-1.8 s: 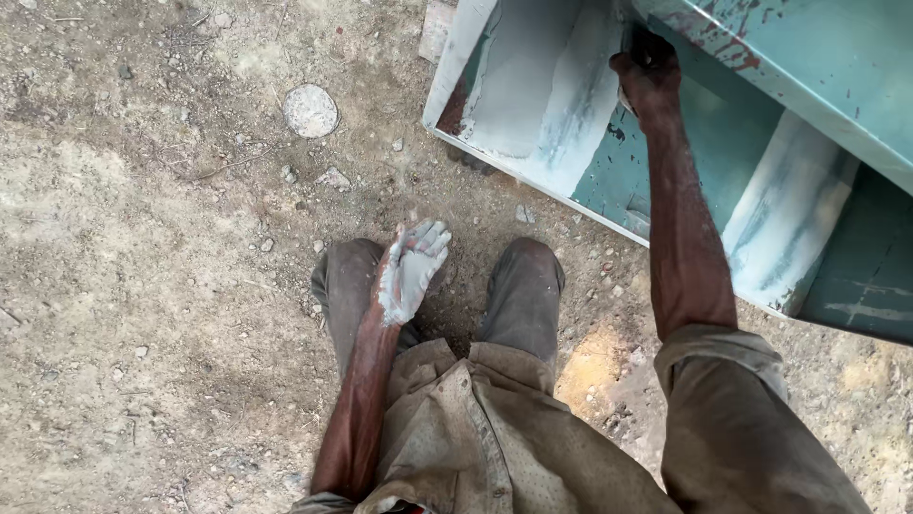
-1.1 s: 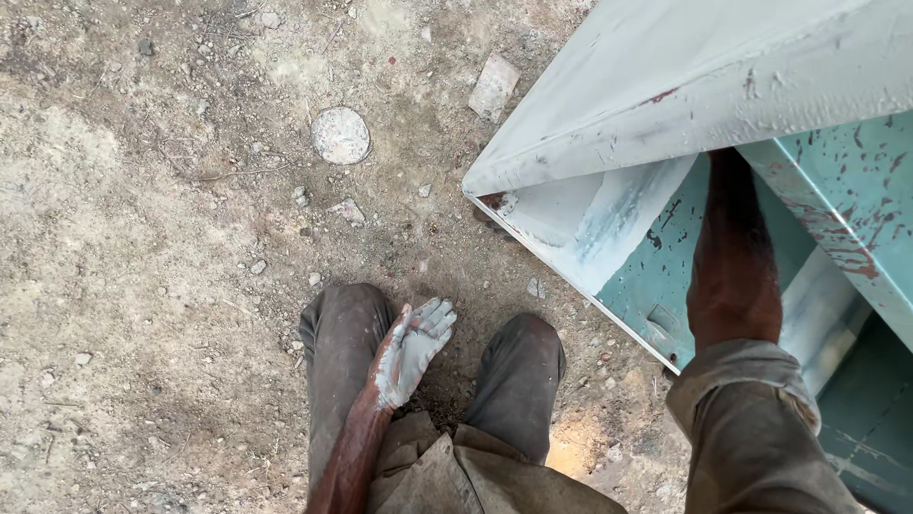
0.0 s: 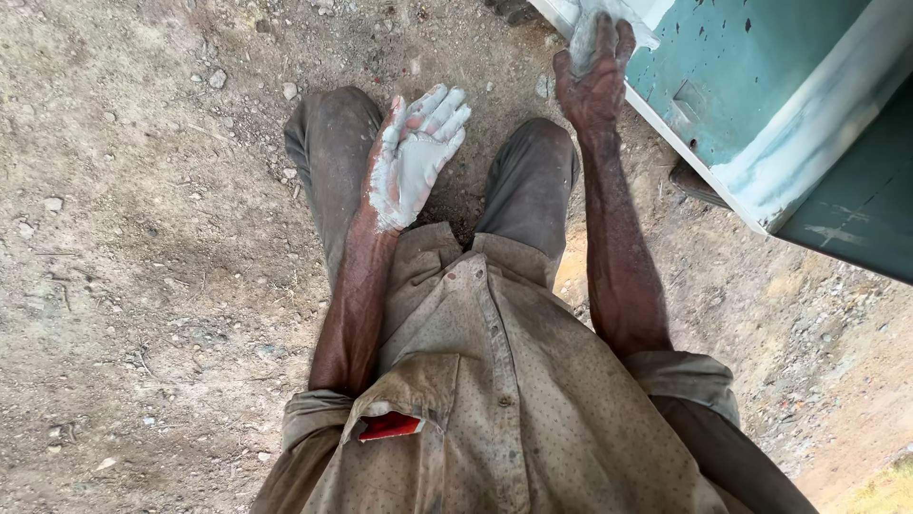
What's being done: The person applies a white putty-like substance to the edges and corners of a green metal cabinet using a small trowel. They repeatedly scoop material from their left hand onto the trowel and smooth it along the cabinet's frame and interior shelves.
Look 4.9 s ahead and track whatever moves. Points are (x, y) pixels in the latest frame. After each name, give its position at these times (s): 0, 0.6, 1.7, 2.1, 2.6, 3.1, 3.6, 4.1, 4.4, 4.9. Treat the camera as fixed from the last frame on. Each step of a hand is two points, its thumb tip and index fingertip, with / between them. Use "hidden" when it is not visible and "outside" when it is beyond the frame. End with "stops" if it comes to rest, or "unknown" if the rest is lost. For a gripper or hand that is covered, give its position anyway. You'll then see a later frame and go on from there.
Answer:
flat putty trowel: (596, 26) (589, 77) hidden hidden hidden (570, 32) (461, 178) (662, 17) hidden hidden
left hand: (392, 107)/(441, 93) (437, 84)/(476, 81) (388, 133)/(429, 124) (390, 143)/(429, 140) (377, 120)/(424, 111) (380, 82)/(434, 70) (398, 101)/(455, 104) (302, 59)/(396, 13) (341, 158)/(396, 142) (336, 165)/(388, 154)
right hand: (564, 61)/(609, 19) (556, 133)/(606, 76) outside outside outside (570, 53)/(576, 46) (464, 241)/(457, 175) (644, 87)/(674, 23) outside outside

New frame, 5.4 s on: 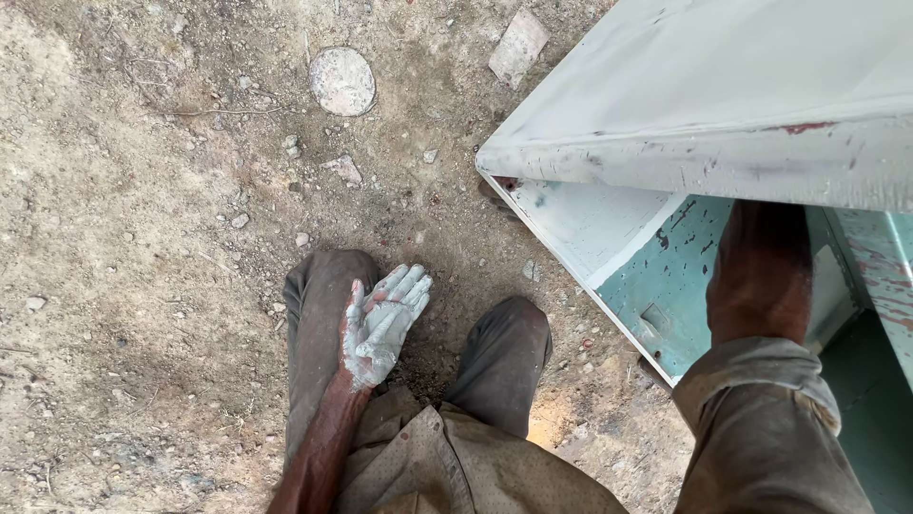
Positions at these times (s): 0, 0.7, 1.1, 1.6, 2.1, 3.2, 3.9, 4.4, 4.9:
flat putty trowel: hidden (580, 182) (566, 318) (484, 378) (678, 166) hidden (597, 416) (583, 469) (727, 493)
right hand: (696, 82)/(701, 87) (573, 184)/(570, 181) (599, 349)/(554, 314) (486, 438)/(494, 382) (667, 204)/(680, 177) (611, 173)/(612, 163) (634, 446)/(594, 395) outside/(563, 494) outside/(677, 478)

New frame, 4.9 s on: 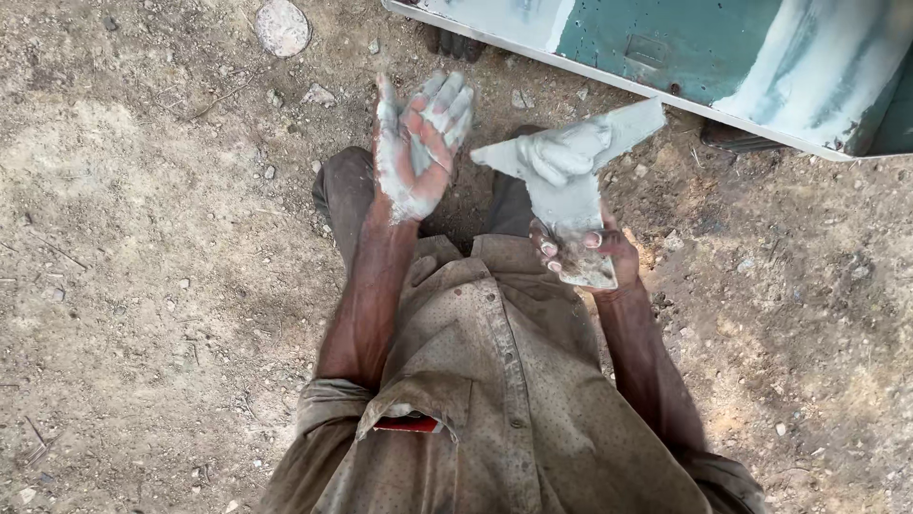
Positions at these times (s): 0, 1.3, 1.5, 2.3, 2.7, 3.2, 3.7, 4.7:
flat putty trowel: (568, 183) (753, 100) hidden hidden hidden (654, 54) (684, 107) (736, 211)
left hand: (385, 89)/(452, 79) (458, 129)/(498, 134) (438, 169)/(471, 173) (446, 192)/(468, 204) (444, 190)/(464, 203) (426, 170)/(454, 180) (450, 128)/(487, 134) (632, 63)/(669, 93)
right hand: (583, 232)/(540, 195) (743, 124)/(765, 78) (757, 76)/(772, 38) (679, 68)/(686, 51) (666, 67)/(676, 52) (646, 86)/(658, 71) (669, 136)/(709, 99) (727, 257)/(735, 209)

